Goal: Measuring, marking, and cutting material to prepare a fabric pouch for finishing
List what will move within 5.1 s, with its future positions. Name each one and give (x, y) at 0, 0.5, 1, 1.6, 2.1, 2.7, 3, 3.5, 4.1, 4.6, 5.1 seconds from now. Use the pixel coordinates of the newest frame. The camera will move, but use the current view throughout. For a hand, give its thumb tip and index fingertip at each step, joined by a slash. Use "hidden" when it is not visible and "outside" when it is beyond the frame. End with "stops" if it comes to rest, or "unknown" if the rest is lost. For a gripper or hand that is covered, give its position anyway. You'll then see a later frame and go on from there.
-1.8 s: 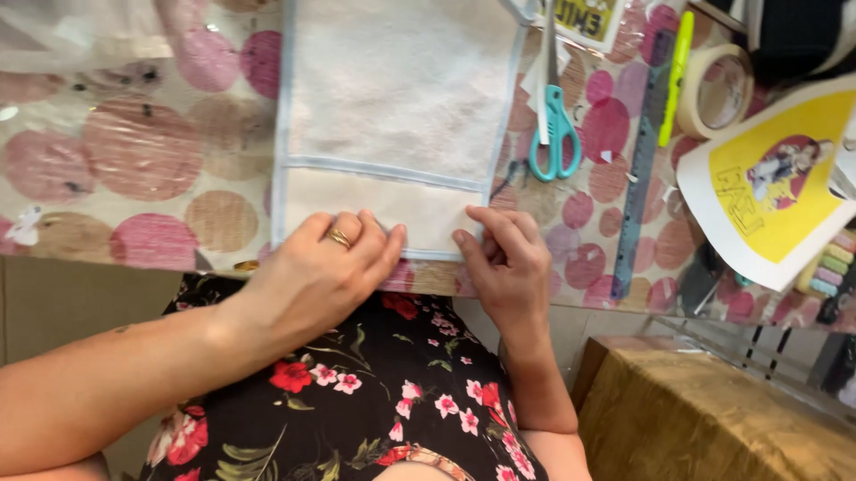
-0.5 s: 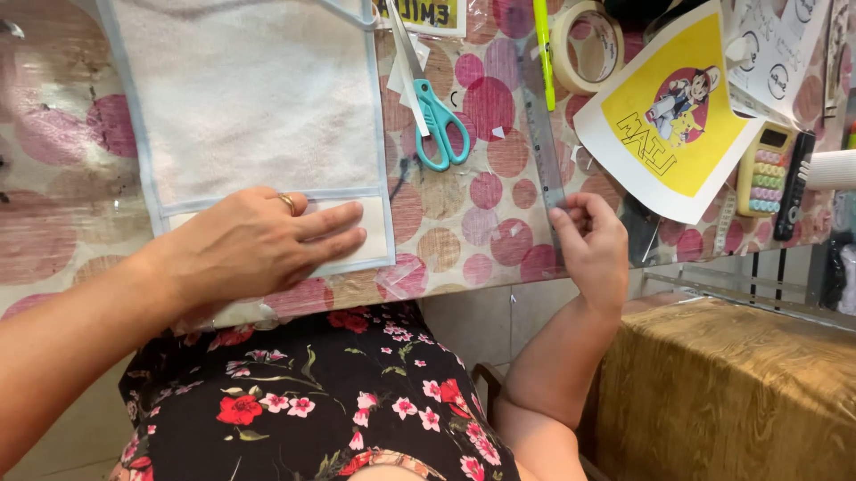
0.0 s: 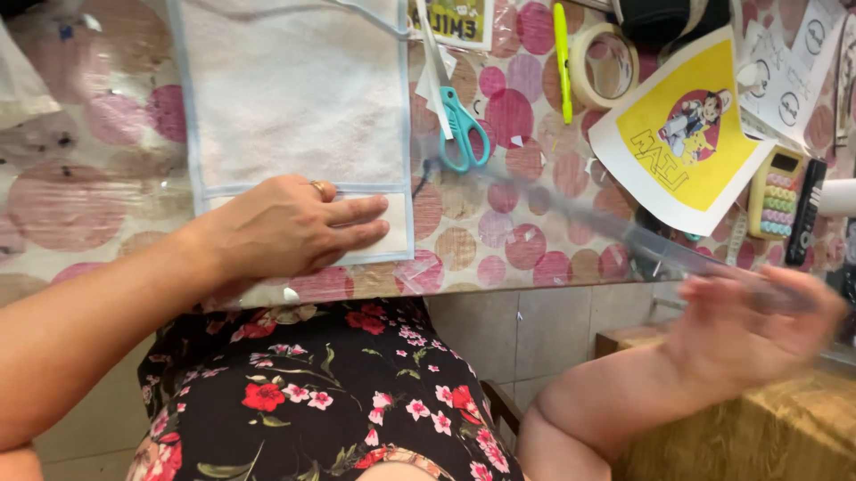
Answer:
clear blue ruler: (615, 230) (429, 184) (390, 178) (393, 181) (397, 180) (401, 170) (389, 179) (395, 191) stops
blue pencil: hidden hidden hidden hidden hidden (657, 231) (688, 284) (560, 256) (504, 237) (497, 239) (497, 238)
left hand: (346, 238)/(382, 229) (355, 238)/(386, 228) (352, 244)/(389, 232) (351, 243)/(392, 233) (356, 241)/(374, 219) (391, 237)/(379, 225) (385, 246)/(386, 210) (391, 251)/(395, 214) stops
right hand: (719, 273)/(770, 281) (454, 47)/(452, 41) (376, 64)/(393, 62) (486, 200)/(494, 179) (589, 234)/(589, 236) (663, 256)/(680, 230) (655, 283)/(653, 274) (487, 212)/(479, 203) (434, 208)/(437, 206) stops

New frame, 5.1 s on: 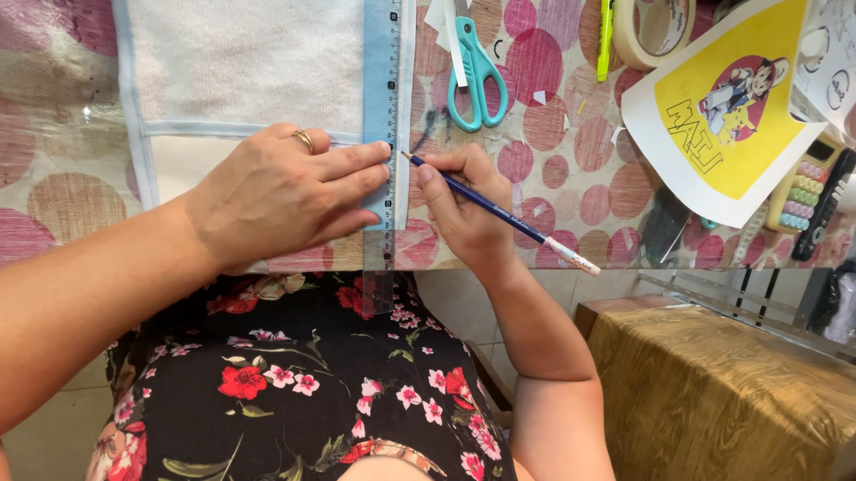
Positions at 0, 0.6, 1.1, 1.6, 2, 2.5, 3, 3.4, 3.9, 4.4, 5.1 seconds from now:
clear blue ruler: (381, 139) (381, 140) (381, 140) (383, 141) (382, 139) (382, 137) (351, 96) (588, 89) (576, 64) stops
blue pencil: (500, 212) (499, 215) (496, 214) (497, 215) (510, 215) (528, 215) (438, 339) (587, 287) (572, 110) (546, 110) (546, 110)
teal-handled scissors: (472, 59) (472, 59) (472, 59) (472, 59) (472, 59) (472, 59) (472, 59) (472, 59) (472, 59) (469, 57) (428, 276)
cream paper strip: (207, 168) (207, 168) (207, 168) (207, 168) (207, 168) (207, 168) (207, 168) (207, 168) (207, 168) (339, 199) (312, 222)
left hand: (377, 218)/(385, 174) (376, 218)/(385, 177) (377, 220)/(386, 177) (376, 217)/(387, 175) (378, 216)/(389, 174) (377, 215)/(385, 175) (365, 208)/(354, 161) (342, 198)/(326, 127) (334, 201)/(329, 130) (366, 174)/(369, 148) (344, 181)/(361, 167)
right hand: (427, 168)/(433, 166) (427, 170)/(433, 168) (422, 171)/(430, 168) (423, 170)/(428, 167) (423, 188)/(430, 197) (427, 208)/(437, 217) (399, 277)/(428, 264) (577, 223)/(592, 234) (540, 151)/(564, 176) (473, 91)/(490, 91) (421, 323)/(405, 298)

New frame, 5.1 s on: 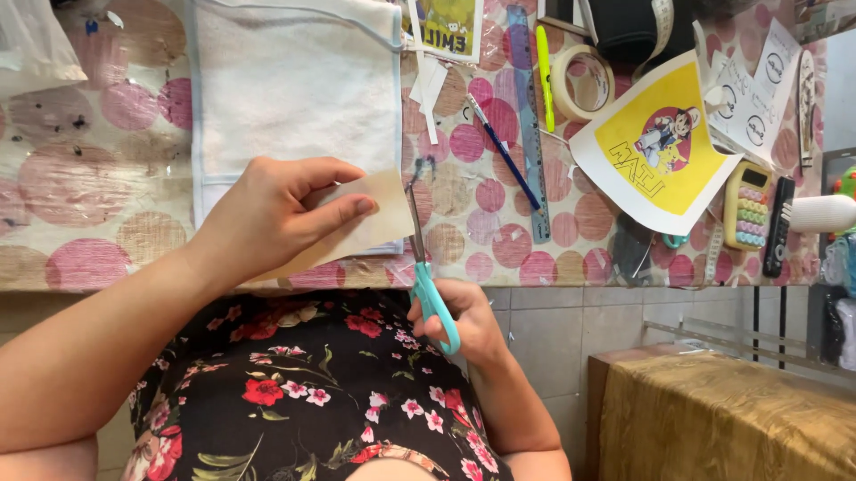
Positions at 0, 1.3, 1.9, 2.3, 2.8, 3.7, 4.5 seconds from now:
teal-handled scissors: (427, 283) (426, 283) (429, 282) (466, 261) (527, 203) (524, 214) (524, 214)
cream paper strip: (337, 227) (338, 237) (341, 248) (360, 246) (331, 322) (308, 236) (301, 211)
left hand: (359, 200)/(371, 191) (360, 209)/(372, 204) (370, 220)/(384, 215) (389, 223)/(402, 218) (349, 328)/(342, 315) (230, 240)/(226, 208) (230, 213)/(207, 189)
right hand: (423, 325)/(409, 313) (407, 314)/(411, 320) (409, 313)/(414, 320) (446, 281)/(445, 282) (502, 231)/(496, 216) (387, 238)/(395, 215) (380, 215)/(397, 184)

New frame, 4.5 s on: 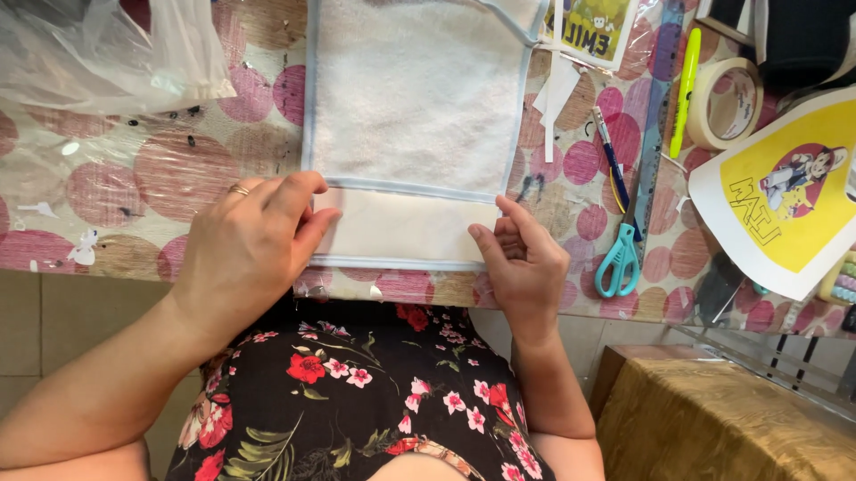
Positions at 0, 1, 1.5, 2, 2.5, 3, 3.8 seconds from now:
left hand: (331, 216)/(313, 190) (371, 260)/(392, 241) (367, 257)/(393, 238) (367, 253)/(391, 238) (364, 255)/(394, 238) (364, 256)/(391, 233) (341, 244)/(383, 230)

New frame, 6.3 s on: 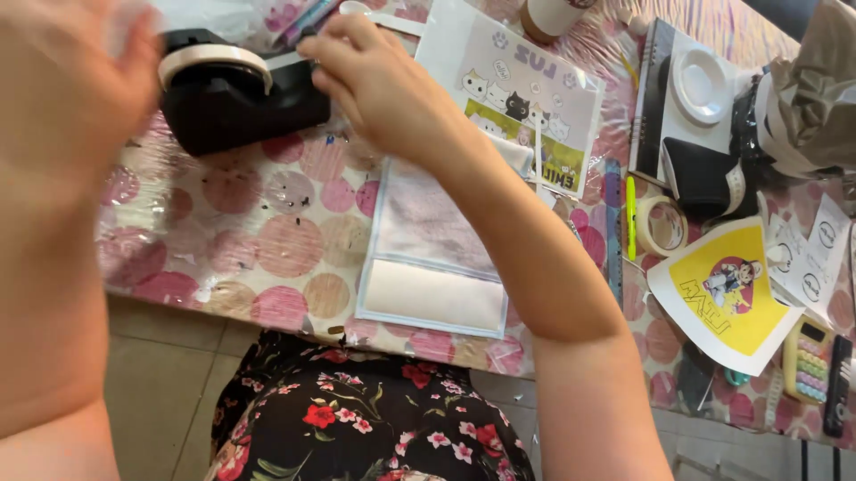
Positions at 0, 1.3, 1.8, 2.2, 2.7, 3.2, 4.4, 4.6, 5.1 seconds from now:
left hand: (146, 10)/(115, 25) (376, 315)/(390, 289) (393, 330)/(404, 301) (391, 332)/(403, 302) (380, 319)/(405, 283) (374, 316)/(398, 279) (366, 321)/(390, 300) (366, 319)/(391, 301) (362, 311)/(395, 298)
right hand: (315, 76)/(304, 56) (438, 259)/(444, 217) (437, 305)/(449, 278) (461, 302)/(478, 277) (466, 303)/(485, 281) (467, 303)/(486, 282) (479, 313)/(529, 282) stops

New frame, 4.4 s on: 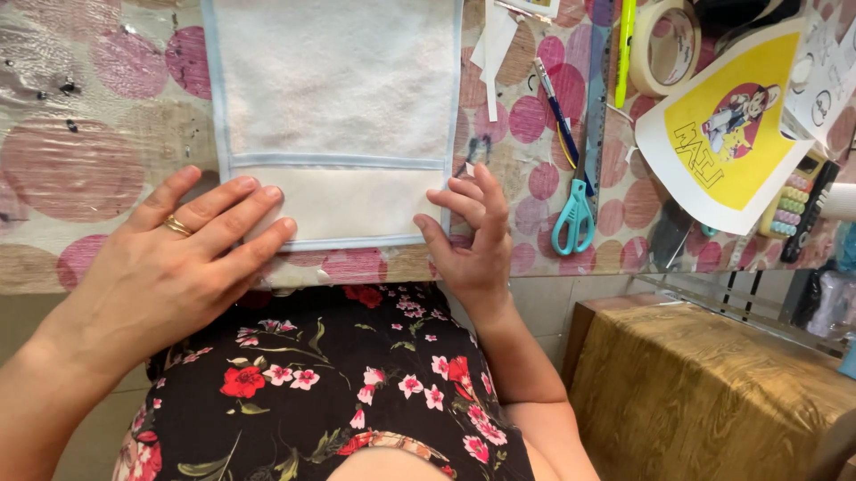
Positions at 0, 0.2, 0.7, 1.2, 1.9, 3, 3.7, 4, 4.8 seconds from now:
cream paper strip: (341, 204) (343, 204) (347, 200) (352, 204) (332, 227) (320, 221) (320, 221) (320, 221) (351, 211)
left hand: (259, 260)/(287, 228) (258, 258)/(289, 228) (249, 250)/(292, 224) (285, 264)/(317, 232) (293, 260)/(313, 227) (97, 89)/outside outside outside (367, 241)/(387, 221)
right hand: (419, 218)/(479, 172) (421, 220)/(483, 174) (425, 217)/(484, 171) (427, 211)/(446, 174) (280, 165)/(269, 125) outside outside unknown

